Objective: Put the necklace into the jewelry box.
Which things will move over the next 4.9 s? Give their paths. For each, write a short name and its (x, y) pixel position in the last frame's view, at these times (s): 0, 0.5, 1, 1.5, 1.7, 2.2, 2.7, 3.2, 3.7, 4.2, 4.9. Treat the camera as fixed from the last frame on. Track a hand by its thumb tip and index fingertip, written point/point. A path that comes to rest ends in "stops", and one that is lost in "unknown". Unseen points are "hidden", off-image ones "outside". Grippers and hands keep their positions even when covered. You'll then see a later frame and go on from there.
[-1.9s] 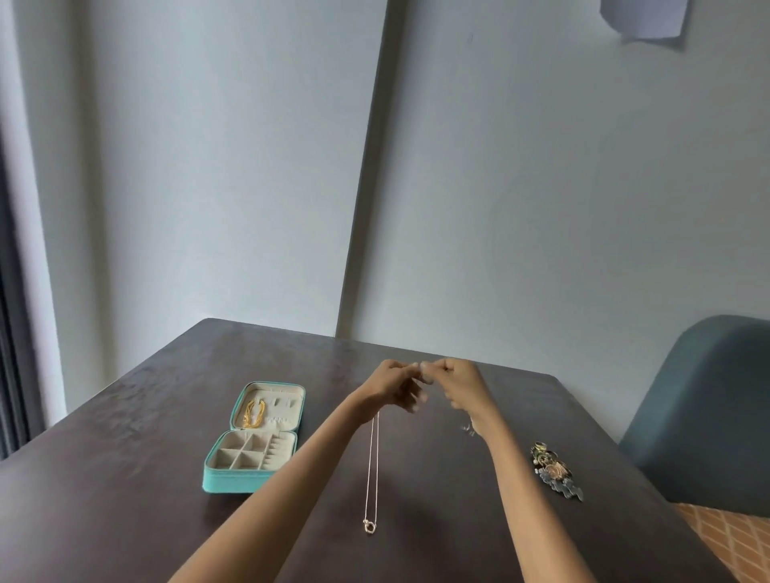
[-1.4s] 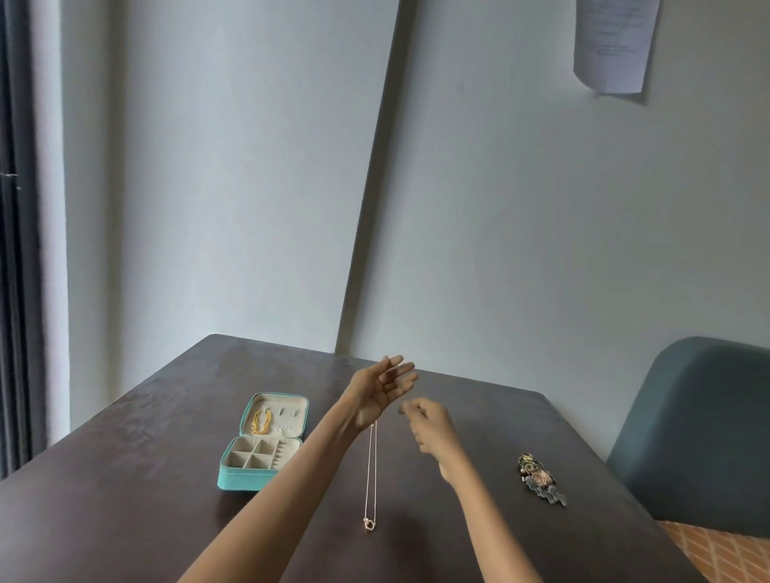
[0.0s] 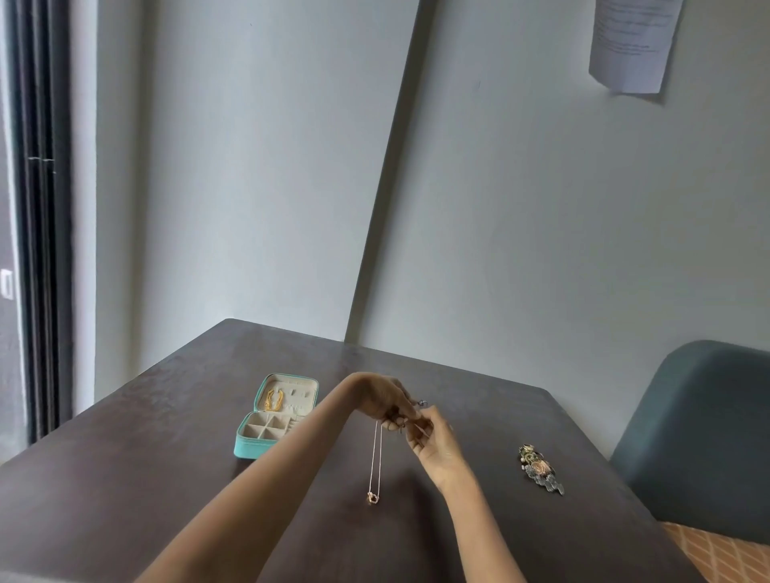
thin chain necklace with small pendant: (411, 411) (420, 413) (408, 426) (398, 412) (401, 399) (401, 388) (392, 384) (376, 385) (329, 377) (308, 386) (289, 396)
left hand: (414, 420)/(416, 415) (413, 409)/(415, 394) (401, 424)/(417, 401) (398, 413)/(403, 397) (397, 409)/(395, 394) (396, 408)/(398, 400) (393, 385)/(391, 365) (381, 371)/(376, 354) (282, 360)/(273, 351) (279, 378)/(261, 372) (270, 371)/(260, 364)
right hand: (416, 411)/(414, 412) (430, 412)/(425, 412) (402, 409)/(403, 411) (404, 392)/(406, 393) (406, 383)/(409, 375) (410, 370)/(405, 359) (407, 366)/(405, 351) (384, 366)/(391, 349) (341, 357)/(350, 345) (318, 364)/(331, 353) (287, 376)/(295, 362)

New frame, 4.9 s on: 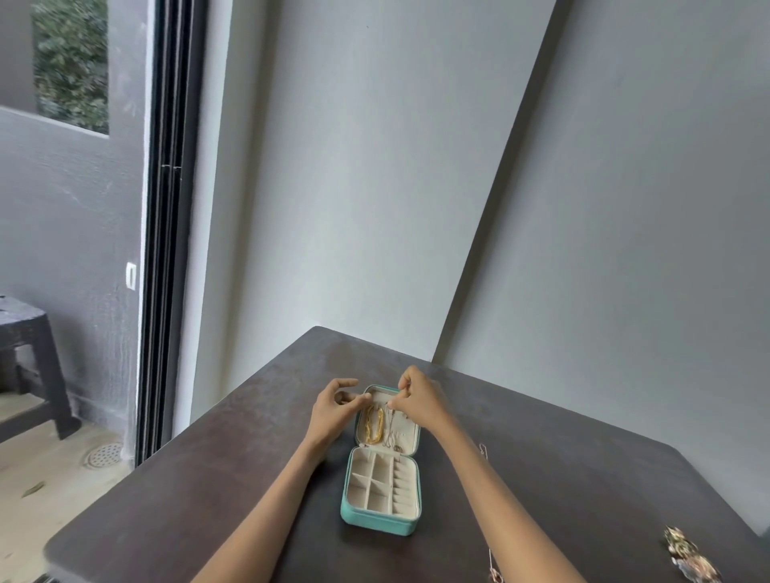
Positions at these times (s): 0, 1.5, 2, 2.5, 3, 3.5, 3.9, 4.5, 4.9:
right hand: (389, 404)/(400, 391) (403, 412)/(395, 397) (411, 425)/(397, 421) (411, 415)/(398, 415) (413, 408)/(396, 406) (418, 454)/(396, 445) (418, 467)/(394, 451) stops

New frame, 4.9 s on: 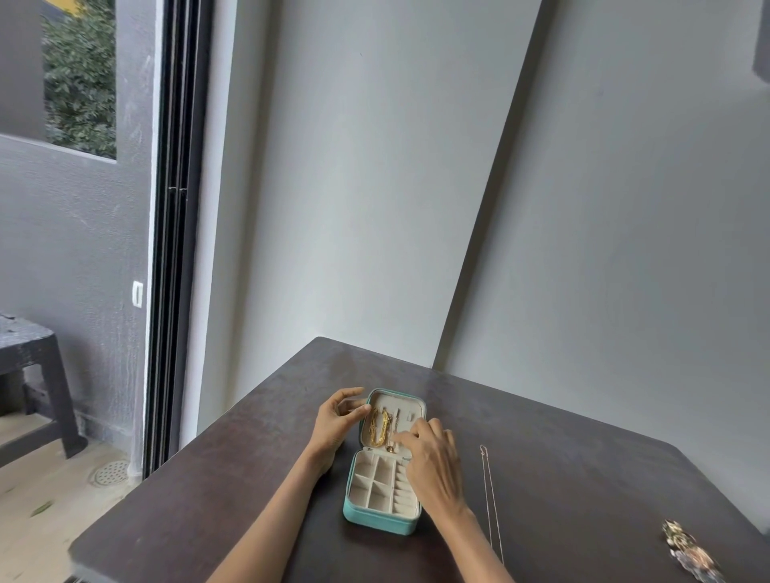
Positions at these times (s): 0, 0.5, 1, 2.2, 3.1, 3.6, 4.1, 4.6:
rose gold necklace with ring pendant: (491, 505) (491, 505) (491, 505) (489, 512) (500, 501) (543, 516) (499, 503) (502, 489)
left hand: (369, 410)/(366, 395) (369, 409)/(365, 396) (347, 398)/(356, 397) (462, 397)/(467, 397) (487, 396)/(505, 404) (508, 429)/(512, 460) (489, 445)/(500, 457) (516, 461)/(510, 491)
right hand: (420, 466)/(394, 448) (416, 459)/(394, 450) (425, 450)/(428, 431) (487, 449)/(490, 464) (502, 466)/(495, 473) (516, 441)/(537, 471) (493, 478)/(489, 484) (517, 477)/(512, 473)

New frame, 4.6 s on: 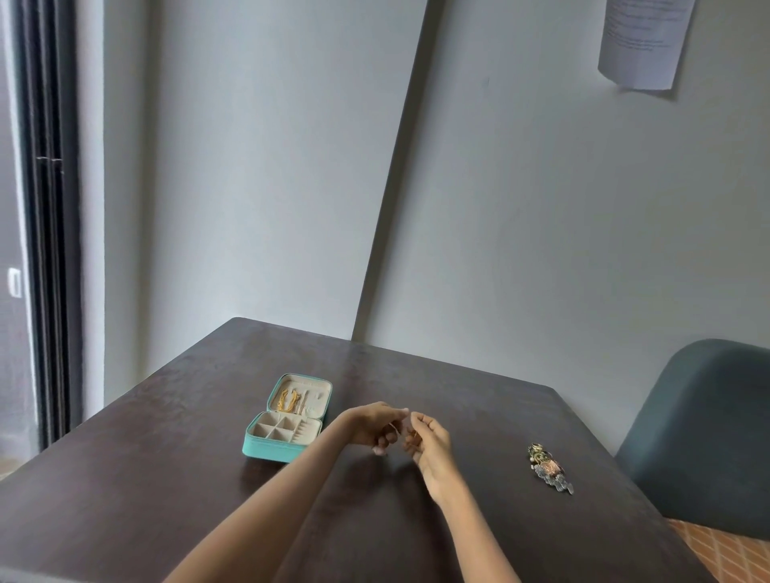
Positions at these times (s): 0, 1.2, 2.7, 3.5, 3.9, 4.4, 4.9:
rose gold necklace with ring pendant: (393, 434) (403, 441) (408, 427) (428, 423) (420, 418) (414, 417) (421, 419)
left hand: (409, 410)/(401, 435) (415, 431)/(412, 436) (404, 407)/(416, 392) (425, 417)/(423, 406) (409, 425)/(406, 420) (398, 415)/(394, 398) (409, 421)/(414, 408)
right hand: (410, 423)/(405, 420) (404, 430)/(402, 435) (417, 420)/(420, 424) (431, 415)/(431, 418) (426, 405)/(429, 411) (427, 413)/(426, 415) (431, 409)/(434, 416)

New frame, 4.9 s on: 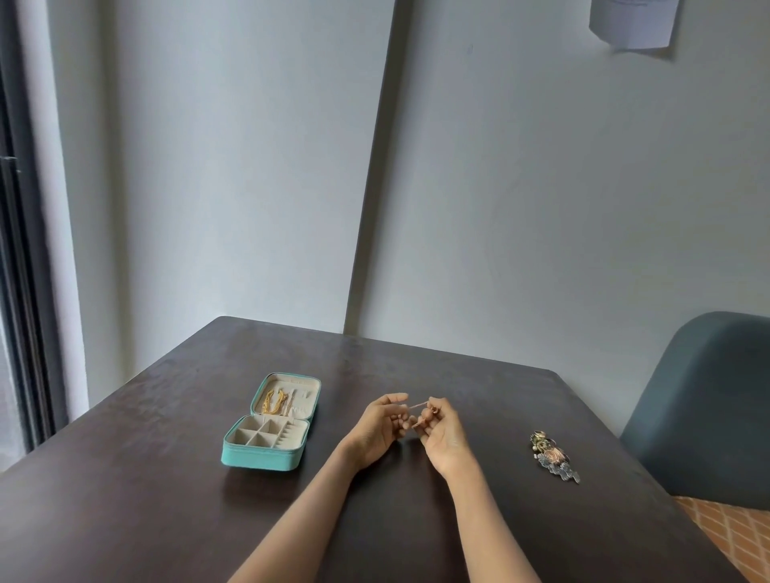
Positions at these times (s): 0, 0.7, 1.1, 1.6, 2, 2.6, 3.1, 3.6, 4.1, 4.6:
turquoise jewelry box: (273, 422) (273, 422) (273, 422) (273, 422) (273, 422) (273, 422) (273, 422) (267, 423) (257, 427) (248, 430)
rose gold necklace with ring pendant: (415, 414) (414, 414) (405, 396) (388, 395) (386, 395) (370, 396) (358, 391) (336, 380) (314, 392) (294, 401)
left hand: (404, 417)/(407, 402) (408, 418)/(398, 403) (394, 381)/(391, 358) (397, 382)/(405, 359) (389, 377)/(396, 355) (374, 380)/(384, 356) (319, 356)/(318, 346) (268, 387)/(257, 377) (269, 377)/(261, 371) (264, 380)/(259, 369)
right hand: (426, 403)/(430, 409) (435, 403)/(434, 404) (411, 410)/(414, 415) (411, 401)/(409, 403) (397, 383)/(393, 371) (371, 380)/(376, 378) (359, 371)/(358, 377) (340, 360)/(337, 363) (314, 371)/(310, 373) (300, 379)/(302, 387)

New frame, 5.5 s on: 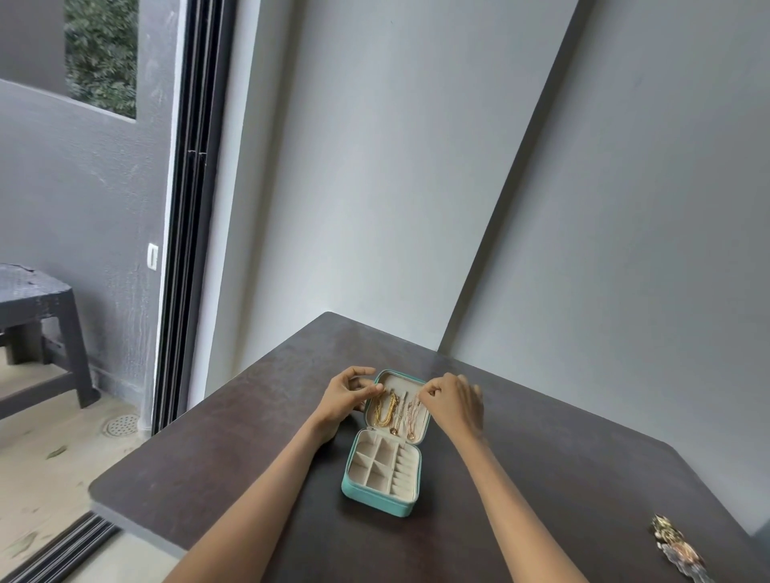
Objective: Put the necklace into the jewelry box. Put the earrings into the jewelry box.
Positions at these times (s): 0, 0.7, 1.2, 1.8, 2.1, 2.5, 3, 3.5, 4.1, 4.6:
turquoise jewelry box: (389, 441) (386, 441) (383, 441) (382, 444) (382, 442) (389, 446) (400, 445) (411, 456) (444, 463) (461, 464)
rose gold necklace with ring pendant: (414, 418) (413, 413) (410, 412) (411, 420) (409, 416) (414, 421) (423, 424) (460, 442) stops
left hand: (383, 390)/(377, 376) (382, 391)/(377, 375) (382, 393)/(378, 375) (381, 393)/(378, 375) (378, 391)/(376, 369) (379, 393)/(378, 368) (379, 395)/(379, 369) (383, 399)/(378, 376) (383, 375)/(387, 378) (390, 381)/(395, 386)
right hand: (430, 388)/(423, 397) (439, 412)/(434, 415) (440, 402)/(434, 410) (442, 412)/(438, 419) (427, 399)/(426, 398) (444, 433)/(421, 417) (438, 441)/(413, 428) (438, 432)/(435, 412) (452, 440)/(458, 419) (462, 441)/(460, 427)

